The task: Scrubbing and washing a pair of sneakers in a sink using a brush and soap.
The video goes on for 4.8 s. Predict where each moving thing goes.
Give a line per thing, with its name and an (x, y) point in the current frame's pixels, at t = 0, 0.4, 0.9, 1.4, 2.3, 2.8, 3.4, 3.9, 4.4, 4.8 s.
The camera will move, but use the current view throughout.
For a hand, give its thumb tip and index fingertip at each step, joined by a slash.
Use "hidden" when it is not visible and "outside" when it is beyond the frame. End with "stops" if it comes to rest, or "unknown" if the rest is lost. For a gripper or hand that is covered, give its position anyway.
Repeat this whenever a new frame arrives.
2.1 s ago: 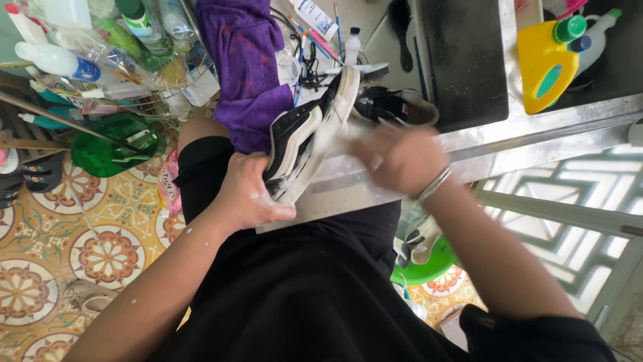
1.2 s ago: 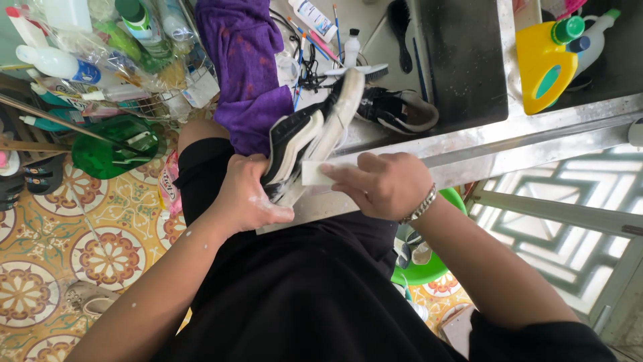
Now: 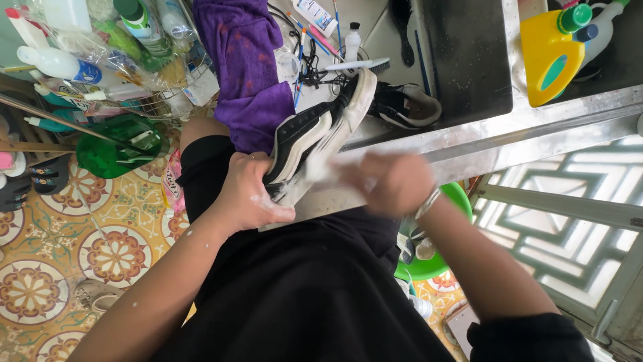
black and white sneaker: (316, 136) (311, 131) (314, 135) (313, 126) (319, 128) (323, 130) (319, 130) (282, 154) (269, 150) (298, 148)
white scrub brush: (321, 169) (343, 130) (331, 156) (309, 194) (337, 164) (318, 189) (335, 154) (352, 137) (370, 119) (384, 104)
left hand: (290, 211)/(280, 180) (292, 207)/(281, 179) (292, 211)/(282, 183) (305, 210)/(290, 178) (307, 205)/(295, 178) (303, 206)/(295, 179) (301, 203)/(290, 177) (255, 230)/(242, 179) (244, 206)/(220, 134) (288, 191)/(271, 151)
right hand: (353, 168)/(344, 157) (348, 170)/(339, 157) (349, 169)/(339, 158) (346, 191)/(336, 179) (351, 185)/(345, 179) (343, 188)/(339, 174) (361, 159)/(356, 149) (344, 117)/(347, 110) (344, 120)/(347, 113) (389, 131)/(396, 107)

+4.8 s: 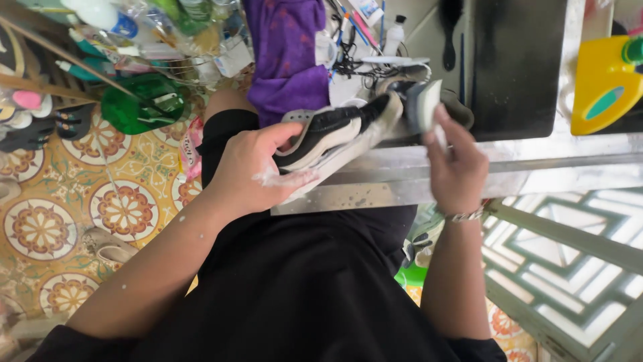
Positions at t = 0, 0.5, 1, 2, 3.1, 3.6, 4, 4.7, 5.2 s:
black and white sneaker: (332, 138) (349, 138) (351, 134) (350, 135) (343, 164) (324, 173) (323, 173) (317, 168) (317, 171)
white scrub brush: (426, 107) (363, 141) (339, 158) (365, 149) (416, 157) (408, 171) (380, 194) (428, 166) (421, 161)
left hand: (314, 180)/(304, 137) (331, 178)/(325, 145) (330, 184)/(328, 147) (338, 205)/(336, 139) (325, 198)/(335, 124) (371, 195)/(382, 154) (373, 190)/(381, 152) (361, 190)/(374, 159) (363, 186)/(370, 161)
right hand: (425, 136)/(438, 112) (369, 166)/(376, 148) (354, 179)/(362, 161) (368, 174)/(374, 155) (420, 183)/(431, 159) (411, 200)/(421, 185) (408, 208)/(415, 190) (416, 203)/(424, 182) (421, 195)/(425, 175)

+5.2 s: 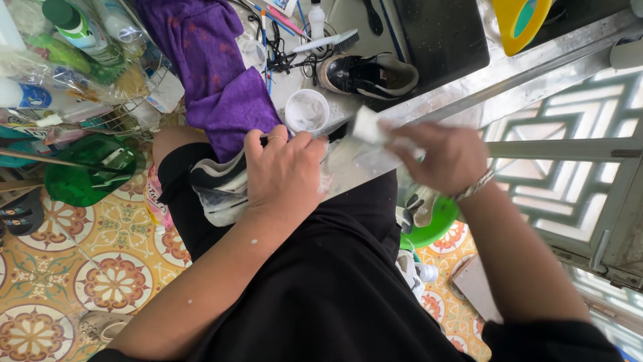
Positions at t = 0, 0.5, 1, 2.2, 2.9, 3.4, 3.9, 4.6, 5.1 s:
white scrub brush: (368, 127) (343, 154) (330, 170) (325, 173) (371, 119) (338, 161) (327, 174) (359, 133) (324, 178)
left hand: (324, 169)/(322, 143) (321, 170)/(319, 148) (320, 175)/(318, 151) stops
right hand: (380, 158)/(376, 138) (380, 159)/(367, 141) (379, 166)/(360, 151) (368, 165)/(360, 147) (377, 155)/(375, 137) (364, 168)/(363, 148) (370, 168)/(367, 156) (376, 162)/(372, 142) (368, 168)/(359, 152)

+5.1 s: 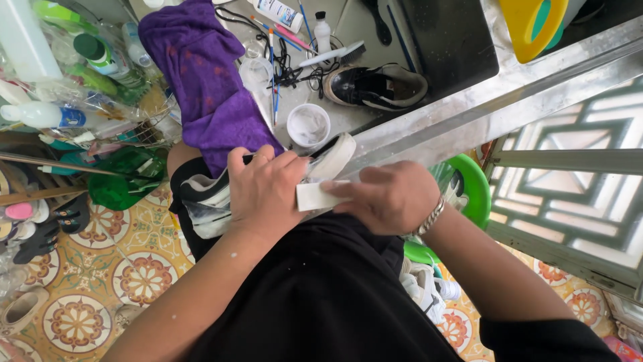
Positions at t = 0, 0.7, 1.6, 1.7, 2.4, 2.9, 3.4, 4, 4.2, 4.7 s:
black and white sneaker: (264, 185) (265, 184) (273, 180) (269, 178) (280, 176) (333, 80) (355, 20) (346, 53) (339, 61) (334, 63)
white scrub brush: (314, 196) (355, 133) (354, 141) (361, 138) (315, 188) (377, 63) outside (401, 22) (390, 34) (378, 28)
left hand: (319, 183)/(305, 170) (312, 184)/(308, 164) (293, 211)/(249, 130) (268, 219)/(220, 146) (281, 234)/(252, 189) (342, 131)/(318, 94) outside outside outside outside
right hand: (360, 186)/(349, 170) (373, 168)/(362, 147) (373, 157)/(375, 136) (372, 162)/(374, 141) (341, 194)/(344, 176) (372, 76)/(355, 82) (375, 4)/(387, 7) (361, 34)/(373, 41) (360, 38)/(362, 51) (349, 43)/(352, 49)

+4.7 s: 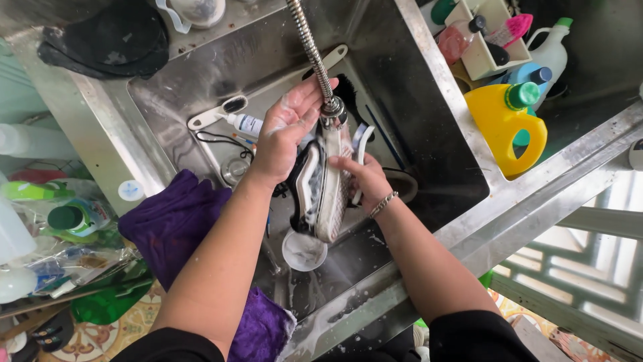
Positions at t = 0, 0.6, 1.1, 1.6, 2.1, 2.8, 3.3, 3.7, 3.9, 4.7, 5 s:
black and white sneaker: (321, 179) (337, 142) (371, 131) (359, 128) (345, 144) (300, 170) (211, 337) (207, 342) (209, 345) (266, 326) (266, 322)
white scrub brush: (363, 139) (386, 125) (430, 116) (426, 99) (406, 89) (361, 127) (295, 221) (299, 231) (302, 237) (305, 342) (308, 346)
flexible metal faucet hose: (311, 50) (318, 65) (305, 73) (273, 39) (273, 39) (273, 39) (273, 39) (273, 39) (273, 39) hidden hidden
left hand: (315, 113)/(321, 74) (312, 113)/(324, 83) (288, 102)/(303, 83) (256, 47)/(256, 31) (246, 23)/outside (260, 200)/(257, 146) outside outside outside outside/(269, 356) outside/(277, 348)
right hand: (335, 162)/(337, 158) (352, 139)/(355, 131) (375, 129)/(393, 122) (390, 127)/(385, 122) (381, 142)/(361, 117) (304, 213)/(337, 126) (313, 225)/(309, 207) (308, 226)/(309, 221) (324, 251)/(311, 232) outside/(323, 350) outside/(318, 360)

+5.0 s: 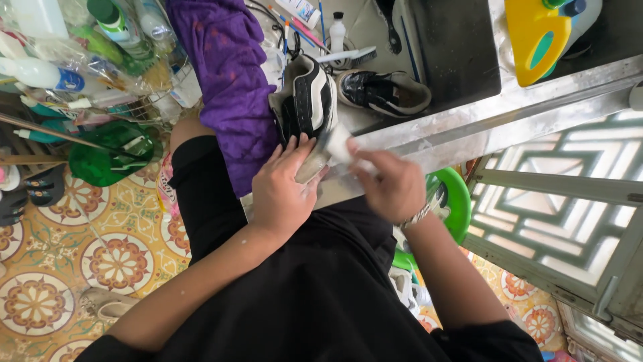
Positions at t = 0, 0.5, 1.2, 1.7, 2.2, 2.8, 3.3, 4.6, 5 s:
black and white sneaker: (308, 111) (306, 107) (305, 106) (309, 104) (310, 104) (318, 100) (316, 102) (306, 104) (304, 104)
white scrub brush: (339, 143) (344, 139) (322, 174) (318, 188) (319, 186) (331, 176) (323, 187) (320, 182) (348, 142)
left hand: (318, 172)/(311, 138) (321, 173)/(315, 141) (325, 176)/(317, 150) (326, 182)/(300, 131) (320, 182)/(294, 124) (327, 188)/(294, 133) (320, 184)/(292, 133) (333, 172)/(307, 133) (331, 163)/(299, 128)
right hand: (345, 175)/(345, 155) (347, 173)/(347, 155) (347, 182)/(343, 163) (351, 188)/(345, 172) (351, 191)/(349, 181) (354, 189)/(351, 174) (352, 191)/(347, 174) (347, 186)/(345, 170) (352, 176)/(349, 161)

